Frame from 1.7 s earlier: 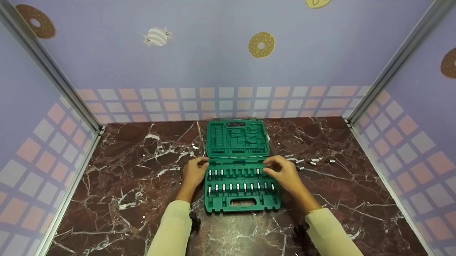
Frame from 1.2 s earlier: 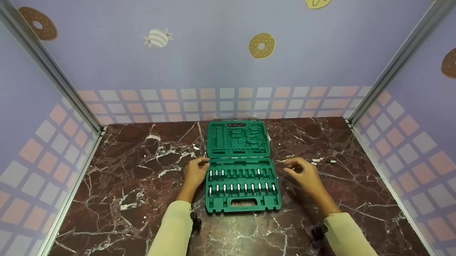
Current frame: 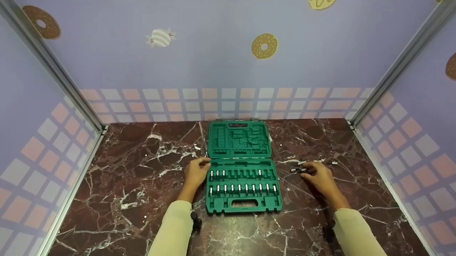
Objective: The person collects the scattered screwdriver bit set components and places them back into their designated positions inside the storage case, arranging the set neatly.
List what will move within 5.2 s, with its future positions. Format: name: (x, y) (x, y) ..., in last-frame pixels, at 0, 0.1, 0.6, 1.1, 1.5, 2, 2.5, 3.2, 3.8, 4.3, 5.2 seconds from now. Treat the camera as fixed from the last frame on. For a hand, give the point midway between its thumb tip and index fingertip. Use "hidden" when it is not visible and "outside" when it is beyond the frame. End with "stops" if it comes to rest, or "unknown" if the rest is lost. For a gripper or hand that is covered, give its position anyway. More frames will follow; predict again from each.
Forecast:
silver socket with black bit: (303, 170) (303, 170) (303, 171) (304, 171) (304, 172) (304, 173) (304, 171) (292, 168) (273, 172) (252, 172) (232, 172)
right hand: (299, 167) (299, 167) (300, 168) (301, 169) (302, 169) (301, 169) (301, 168) (289, 166) (269, 170) (248, 169) (228, 168)

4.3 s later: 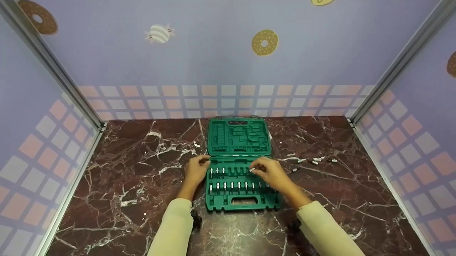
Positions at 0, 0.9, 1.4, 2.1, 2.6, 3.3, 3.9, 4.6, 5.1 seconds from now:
silver socket with black bit: (252, 169) (231, 169) stops
right hand: (248, 167) (228, 166) (225, 166) (225, 165) (225, 164) (229, 162) (243, 166) (272, 166) (283, 167)

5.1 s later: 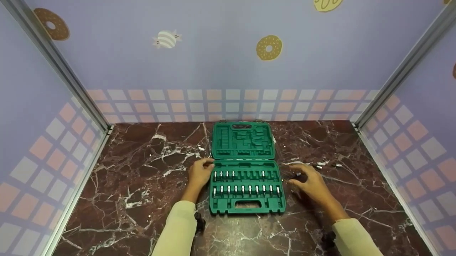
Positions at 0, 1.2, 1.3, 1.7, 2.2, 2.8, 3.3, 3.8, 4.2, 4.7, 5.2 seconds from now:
silver socket with black bit: (298, 175) (298, 175) (298, 175) (298, 175) (298, 175) (291, 172) (274, 171) (260, 171) (249, 171) (242, 172) (239, 173)
right hand: (287, 171) (293, 171) (293, 171) (294, 172) (295, 170) (287, 168) (271, 169) (256, 168) (246, 167) (239, 169) (237, 169)

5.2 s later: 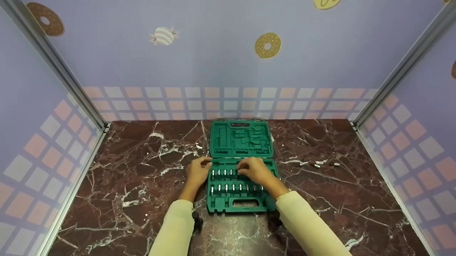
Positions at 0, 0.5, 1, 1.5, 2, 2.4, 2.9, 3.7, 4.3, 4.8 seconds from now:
right hand: (235, 168) (233, 167) (234, 166) (234, 166) (235, 167) (241, 167) (262, 164) (293, 161) stops

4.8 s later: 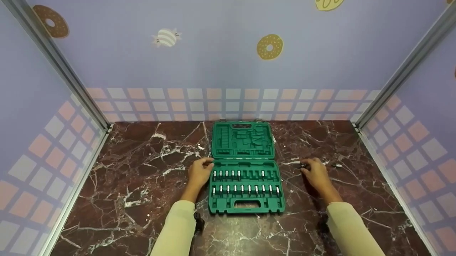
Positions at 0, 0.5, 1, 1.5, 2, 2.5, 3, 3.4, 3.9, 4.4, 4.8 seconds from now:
silver socket with black bit: (304, 166) (303, 167) (300, 169) (293, 171) (281, 169) (263, 167) (251, 170) (246, 173) stops
right hand: (298, 163) (299, 166) (295, 166) (288, 167) (276, 166) (259, 165) (247, 169) (243, 169) stops

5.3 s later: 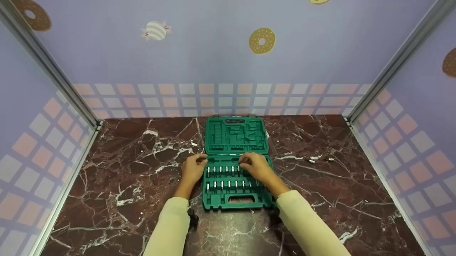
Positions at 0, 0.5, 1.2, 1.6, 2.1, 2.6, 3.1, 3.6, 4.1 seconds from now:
right hand: (237, 161) (250, 158) (278, 160) (292, 160) (307, 158) (307, 158) (307, 159) stops

